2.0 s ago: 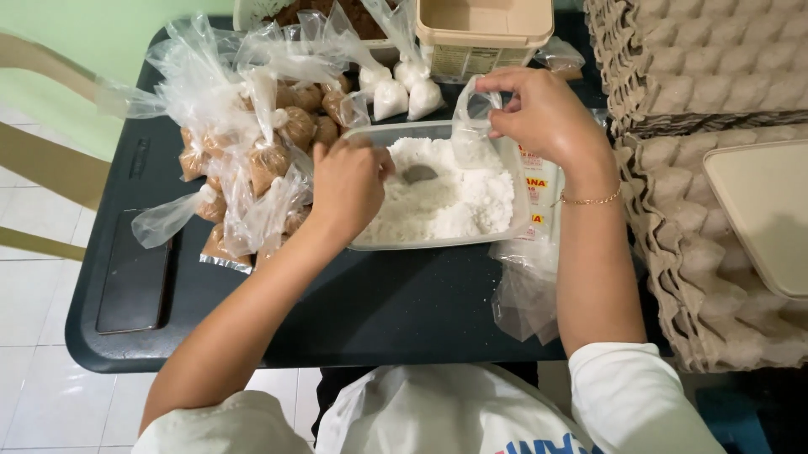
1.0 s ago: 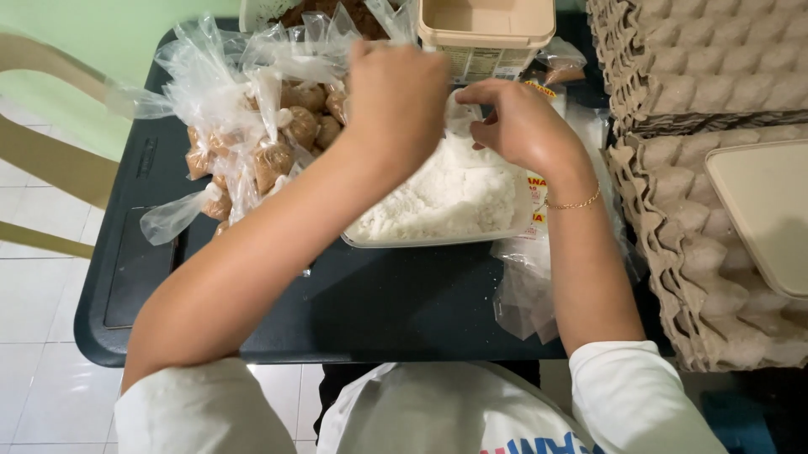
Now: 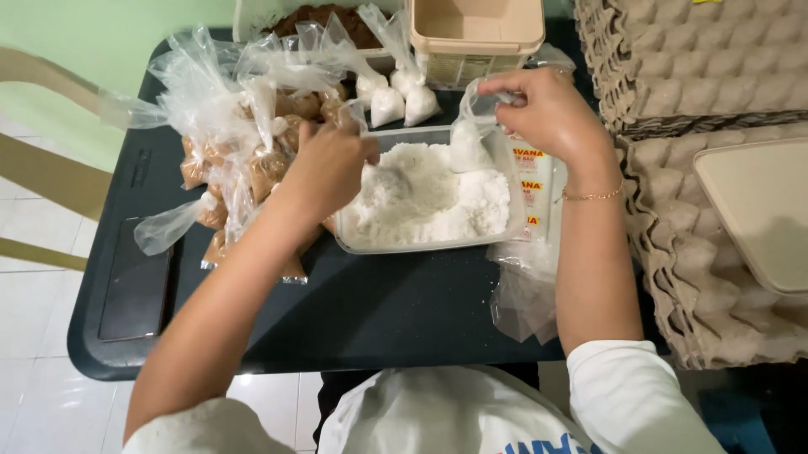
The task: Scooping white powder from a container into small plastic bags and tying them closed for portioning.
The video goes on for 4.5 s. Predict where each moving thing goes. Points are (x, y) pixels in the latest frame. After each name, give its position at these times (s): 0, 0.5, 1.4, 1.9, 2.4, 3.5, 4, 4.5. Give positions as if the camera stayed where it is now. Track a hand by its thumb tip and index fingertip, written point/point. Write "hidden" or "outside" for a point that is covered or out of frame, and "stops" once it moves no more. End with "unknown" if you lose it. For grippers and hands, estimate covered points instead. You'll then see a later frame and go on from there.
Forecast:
metal spoon: (379, 173) (349, 179) stops
small clear plastic bag for white powder: (471, 132) (474, 139) (472, 135) (470, 146) (483, 134) (489, 93) (484, 81) (480, 78)
left hand: (328, 164)/(371, 167) (488, 136)/(488, 94) (479, 96)/(457, 91) (512, 54)/(492, 64) outside (526, 134)/(532, 133) (515, 94)/(504, 58) (499, 55)/(484, 57)
right hand: (504, 111)/(476, 95) (515, 108)/(487, 81) (520, 87)/(517, 88) (469, 170)/(462, 125) (461, 148)/(458, 175) (533, 57)/(534, 59) (506, 47)/(504, 30) (505, 45)/(502, 47)

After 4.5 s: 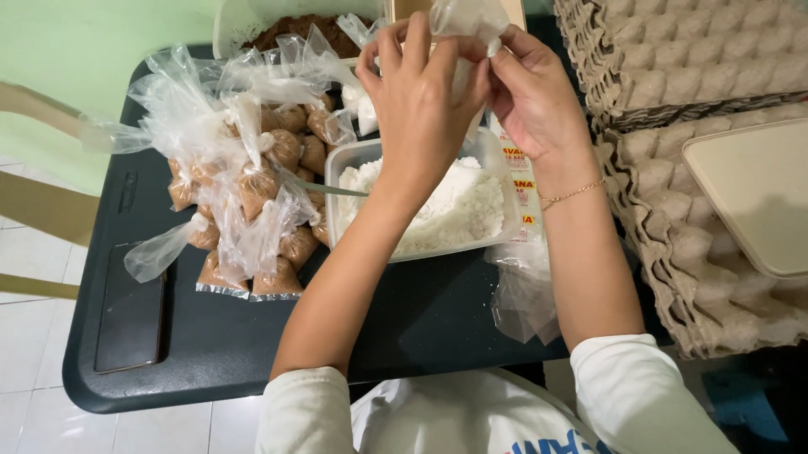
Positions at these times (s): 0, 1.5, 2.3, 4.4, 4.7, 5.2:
small clear plastic bag for white powder: (465, 78) (473, 83) (428, 110) (386, 129) hidden hidden
small clear plastic bag for white powder: hidden hidden hidden (565, 100) (510, 77) (493, 104)
left hand: (482, 55)/(468, 57) (469, 56)/(470, 60) (450, 32)/(449, 39) (514, 101)/(518, 109) (464, 66)/(468, 56) (488, 75)/(481, 80)
right hand: (488, 44)/(485, 46) (493, 34)/(541, 8) (435, 98)/(427, 79) unknown

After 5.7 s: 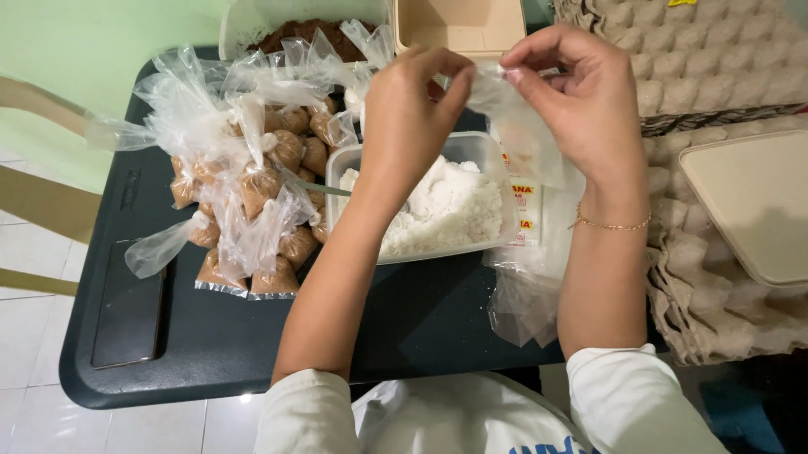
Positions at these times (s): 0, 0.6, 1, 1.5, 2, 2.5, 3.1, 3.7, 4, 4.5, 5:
metal spoon: (341, 192) (341, 192) (341, 192) (341, 192) (341, 192) (341, 192) (341, 192) (341, 192) (355, 192) (368, 193) (410, 184)
small clear plastic bag for white powder: (511, 113) (508, 77) (475, 83) (485, 71) (496, 77) (465, 73) (452, 72) (480, 75) (475, 77) (487, 79) (486, 74)
left hand: (468, 73)/(471, 75) (479, 75)/(487, 62) (440, 64)/(446, 47) (472, 90)/(480, 60) (489, 86)/(487, 70) (432, 48)/(436, 29) (423, 61)/(416, 29) (457, 83)/(469, 68) (460, 112)/(470, 82) (331, 183)/(344, 188) (365, 197)/(396, 188)
right hand: (505, 70)/(510, 59) (519, 70)/(517, 59) (481, 86)/(495, 71) (492, 64)/(511, 26) (495, 59)/(529, 30) (482, 81)/(506, 53) (454, 86)/(488, 45) (499, 75)/(495, 73) (510, 78)/(480, 72) (517, 77)/(490, 68) (515, 76)/(490, 63)

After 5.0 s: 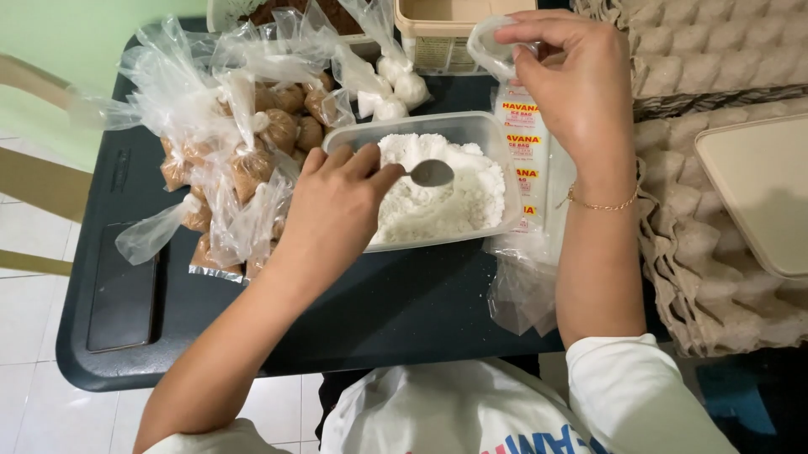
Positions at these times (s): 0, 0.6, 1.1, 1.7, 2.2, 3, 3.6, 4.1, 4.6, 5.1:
metal spoon: (407, 173) (396, 194) (378, 105) (388, 129) (394, 145) (389, 170) (413, 97) (422, 136) (429, 165) (418, 187)
small clear plastic bag for white powder: (492, 50) (456, 72) (447, 101) (450, 109) (452, 116) (458, 110) (445, 119) (452, 112) (460, 103) (463, 107)
left hand: (361, 183)/(394, 174) (367, 190)/(388, 190) (345, 99)/(369, 99) (436, 94)/(450, 106) (375, 145)/(382, 138) (362, 163)/(379, 167) (351, 79)/(385, 96) (476, 99)/(482, 100) (406, 160)/(424, 161) (401, 186)/(414, 189)
right hand: (524, 53)/(497, 38) (471, 78)/(454, 66) (453, 112)/(428, 86) (460, 119)/(474, 119) (468, 98)/(442, 61) (479, 92)/(450, 64) (463, 114)/(436, 79) (494, 102)/(517, 107) (486, 90)/(458, 57) (484, 91)/(456, 64)

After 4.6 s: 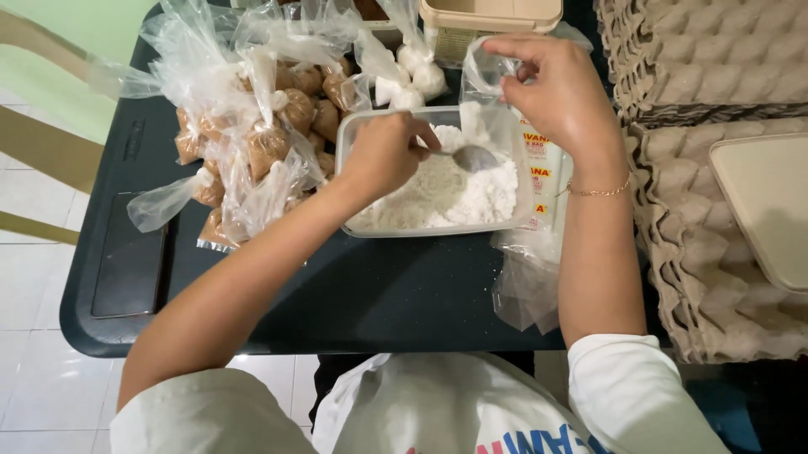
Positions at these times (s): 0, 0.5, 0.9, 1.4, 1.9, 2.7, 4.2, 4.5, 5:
metal spoon: (444, 154) (433, 175) (411, 106) (445, 84) (487, 45) (417, 172) hidden hidden (384, 157)
small clear plastic bag for white powder: (480, 95) (483, 98) (478, 104) (471, 107) (467, 71) (482, 94) hidden hidden (488, 102)
left hand: (420, 149)/(438, 151) (414, 174)/(427, 178) (383, 102)/(401, 106) (395, 69)/(413, 90) (492, 61)/(483, 75) (384, 161)/(405, 172) (502, 72)/(526, 68) (445, 41)/(486, 60) (347, 143)/(369, 146)
right hand: (507, 83)/(482, 48) (506, 84)/(479, 54) (496, 97)/(469, 64) (487, 107)/(464, 68) (509, 95)/(498, 104) (511, 74)/(489, 43) (514, 99)/(503, 85) (533, 87)/(530, 79) (526, 75)/(493, 56)

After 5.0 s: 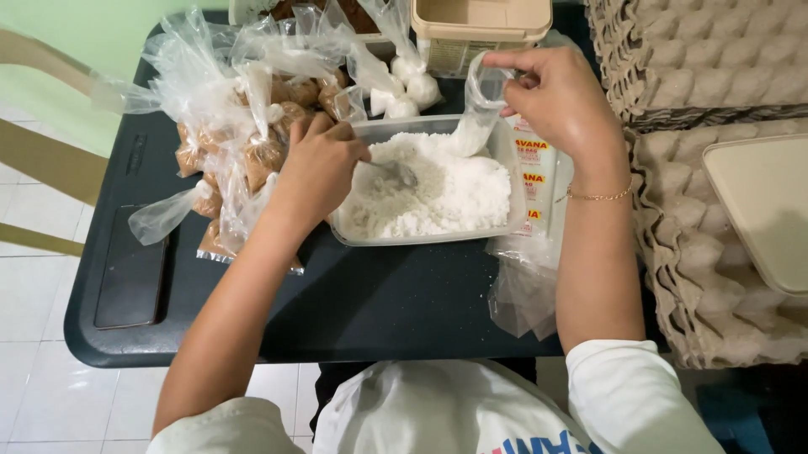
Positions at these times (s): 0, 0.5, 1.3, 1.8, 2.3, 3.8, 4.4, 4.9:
small clear plastic bag for white powder: (478, 111) (481, 111) (466, 132) (460, 124) (472, 113) (529, 135) (487, 65) (494, 68)
left hand: (342, 153)/(364, 155) (476, 85)/(464, 78) (480, 90)/(465, 79) (464, 81)/(439, 90) outside (496, 93)/(510, 99) (514, 44)/(504, 24) (523, 42)/(515, 38)
right hand: (514, 84)/(482, 66) (530, 83)/(496, 67) (515, 64)/(521, 35) (498, 55)/(521, 10) (449, 168)/(444, 179) (533, 84)/(533, 81) (519, 18)/(513, 12) (529, 13)/(524, 14)

